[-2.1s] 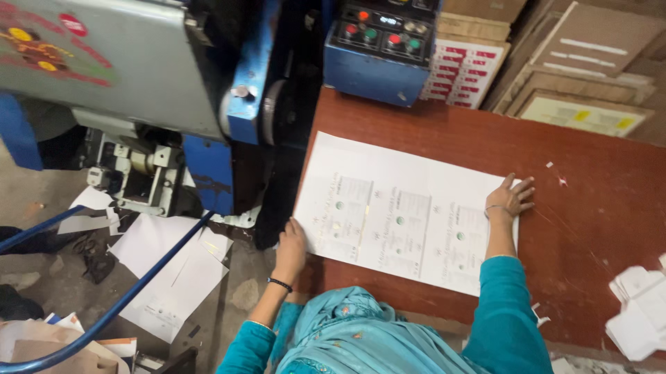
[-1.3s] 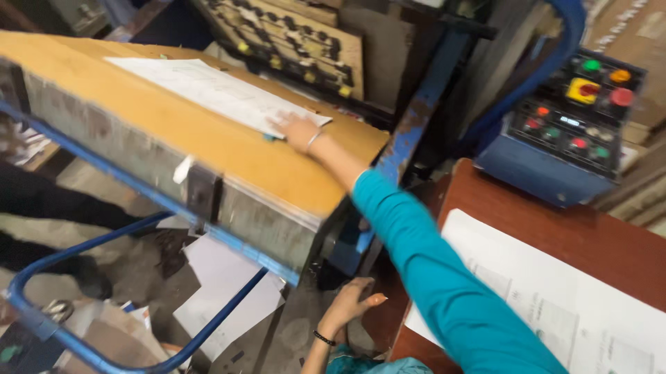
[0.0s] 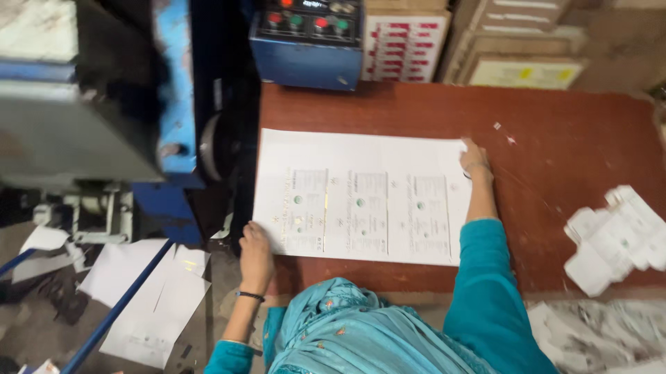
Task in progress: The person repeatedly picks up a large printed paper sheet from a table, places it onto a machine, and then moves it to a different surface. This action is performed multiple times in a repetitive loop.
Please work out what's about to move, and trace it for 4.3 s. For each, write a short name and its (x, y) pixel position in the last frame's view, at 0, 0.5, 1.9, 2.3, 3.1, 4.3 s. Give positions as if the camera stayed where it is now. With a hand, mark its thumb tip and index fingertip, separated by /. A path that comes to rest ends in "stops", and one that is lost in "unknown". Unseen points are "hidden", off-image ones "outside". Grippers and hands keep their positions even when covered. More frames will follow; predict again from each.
white printed paper sheet: (362, 197) (374, 188) (374, 188) hidden hidden hidden
white printed paper sheet: hidden hidden (15, 181) hidden hidden (304, 178)
left hand: (259, 253)/(247, 222) (271, 237)/(258, 212) (254, 210)/(267, 207) (252, 215)/(236, 207) (279, 259)/(259, 222) (185, 220)/(223, 208)
right hand: (461, 151)/(463, 134) (405, 150)/(404, 123) (495, 213)/(488, 203) (489, 194)/(499, 173) (380, 150)/(377, 126) (466, 186)/(458, 184)

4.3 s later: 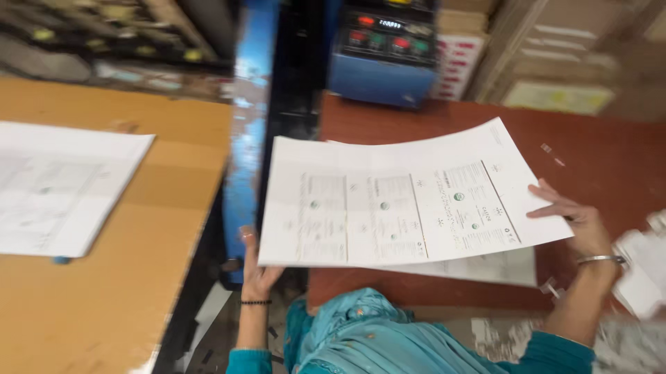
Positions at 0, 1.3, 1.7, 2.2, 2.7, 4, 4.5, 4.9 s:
white printed paper sheet: (401, 203) (436, 200) (436, 200) (436, 200) hidden hidden hidden hidden
white printed paper sheet: (57, 187) hidden hidden (202, 185) (443, 211) (427, 197) stops
white printed paper sheet: hidden hidden hidden outside outside hidden (17, 149) (403, 194)
left hand: (253, 232)/(286, 221) (331, 263)/(313, 227) (304, 238)/(295, 226) (226, 235)/(253, 220) (342, 236)/(332, 226) (326, 240)/(308, 220) (294, 240)/(294, 225) (245, 229)/(281, 222)
right hand: (539, 217)/(530, 214) (422, 160)/(412, 153) (206, 81)/(192, 44) (323, 169)/(300, 169) (557, 254)/(549, 240) (354, 25)/(350, 20) (150, 177)/(136, 181) (536, 183)/(526, 178)

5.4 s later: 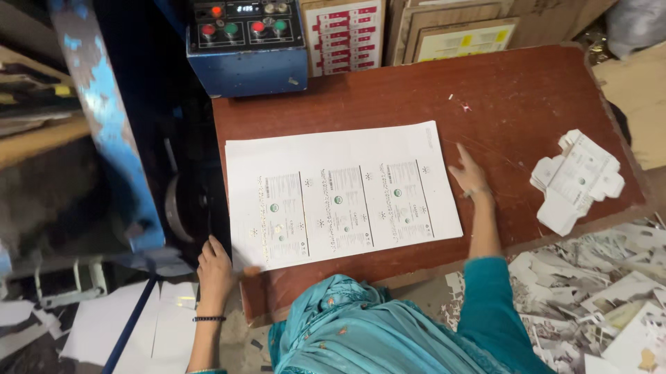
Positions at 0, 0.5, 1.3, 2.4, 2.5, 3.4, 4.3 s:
white printed paper sheet: hidden hidden outside (349, 194) (341, 190) stops
white printed paper sheet: hidden hidden hidden (36, 139) hidden hidden (134, 221)
left hand: (255, 267)/(210, 237) (241, 261)/(228, 238) (212, 248)/(202, 236) (266, 213)/(225, 196) (267, 243)/(216, 214) (261, 257)/(239, 224) (146, 271)/(170, 250)
right hand: (456, 171)/(462, 151) (421, 145)/(426, 121) (39, 139)/(3, 111) (468, 182)/(468, 164) (456, 168)/(467, 142) (318, 114)/(306, 107) (253, 158)/(236, 169)

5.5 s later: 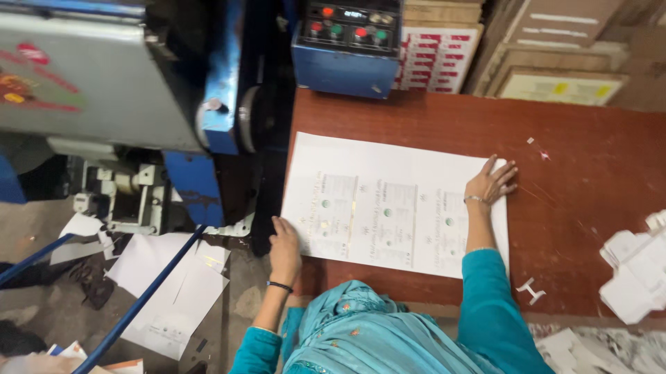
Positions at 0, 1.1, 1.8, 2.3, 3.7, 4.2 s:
white printed paper sheet: hidden (24, 157) (398, 211) (400, 197) (377, 194) hidden
white printed paper sheet: hidden hidden (149, 107) hidden (173, 180) (412, 197)
left hand: (287, 248)/(280, 218) (230, 226)/(245, 221) (302, 226)/(286, 213) (258, 228)/(265, 222) (189, 239)/(217, 224) (327, 192)/(321, 188)
right hand: (481, 175)/(497, 153) (151, 183)/(133, 187) (543, 257)/(540, 246) (559, 263)/(549, 249) (277, 169)/(257, 159) (546, 248)/(541, 233)

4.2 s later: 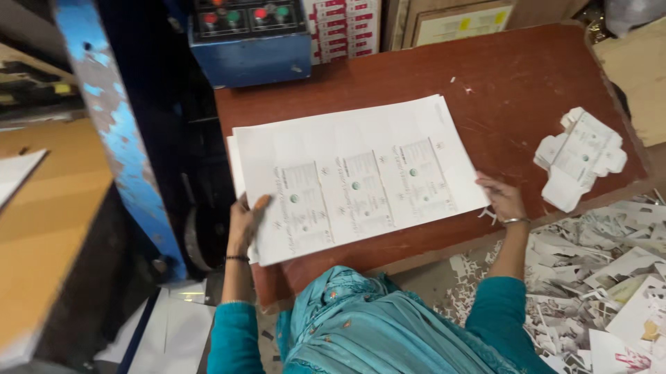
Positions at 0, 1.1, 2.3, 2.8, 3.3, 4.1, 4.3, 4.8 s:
white printed paper sheet: (16, 175) hidden (332, 173) (343, 166) stops
white printed paper sheet: hidden hidden outside hidden hidden outside outside (323, 164)
left hand: (271, 197)/(265, 193) (272, 256)/(244, 218) (221, 227)/(232, 219) (269, 266)/(223, 230) (249, 246)/(236, 223) (226, 258)/(218, 248) (206, 255)/(207, 241) (226, 225)/(244, 218)
right hand: (485, 192)/(478, 180) (341, 103)/(333, 97) (460, 161)/(447, 157) (438, 134)/(448, 107) (414, 118)/(422, 94) (12, 168)/outside (56, 229)/(21, 233) (474, 169)/(463, 160)

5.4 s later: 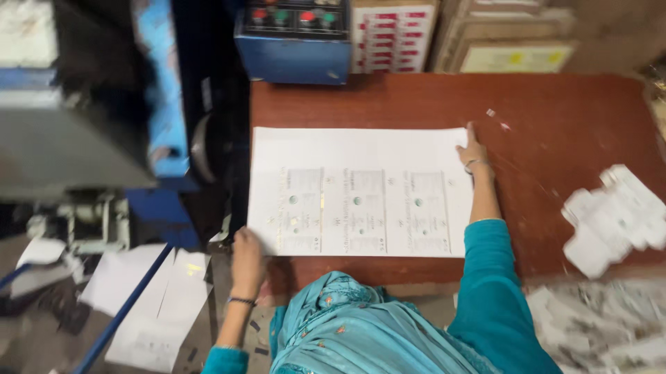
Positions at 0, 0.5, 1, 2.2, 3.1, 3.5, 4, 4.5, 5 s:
white printed paper sheet: (359, 192) (347, 171) (347, 171) hidden hidden hidden hidden hidden hidden
white printed paper sheet: hidden hidden hidden (370, 189) (352, 177) (352, 177) (352, 177) hidden hidden
white printed paper sheet: hidden hidden hidden (57, 109) hidden hidden (77, 181) (375, 183) (361, 184)
left hand: (260, 251)/(248, 226) (274, 247)/(251, 219) (250, 234)/(242, 218) (280, 224)/(247, 203) (284, 254)/(262, 219) (248, 246)/(239, 236) (171, 257)/(204, 237) (276, 216)/(272, 207) (260, 247)/(249, 221)
right hand: (458, 145)/(473, 117) (431, 126)/(439, 99) (141, 49)/(132, 23) (494, 194)/(499, 173) (383, 140)/(374, 116) (116, 55)/(103, 21) (216, 147)/(190, 144) (505, 212)/(497, 203) (458, 128)/(460, 114)

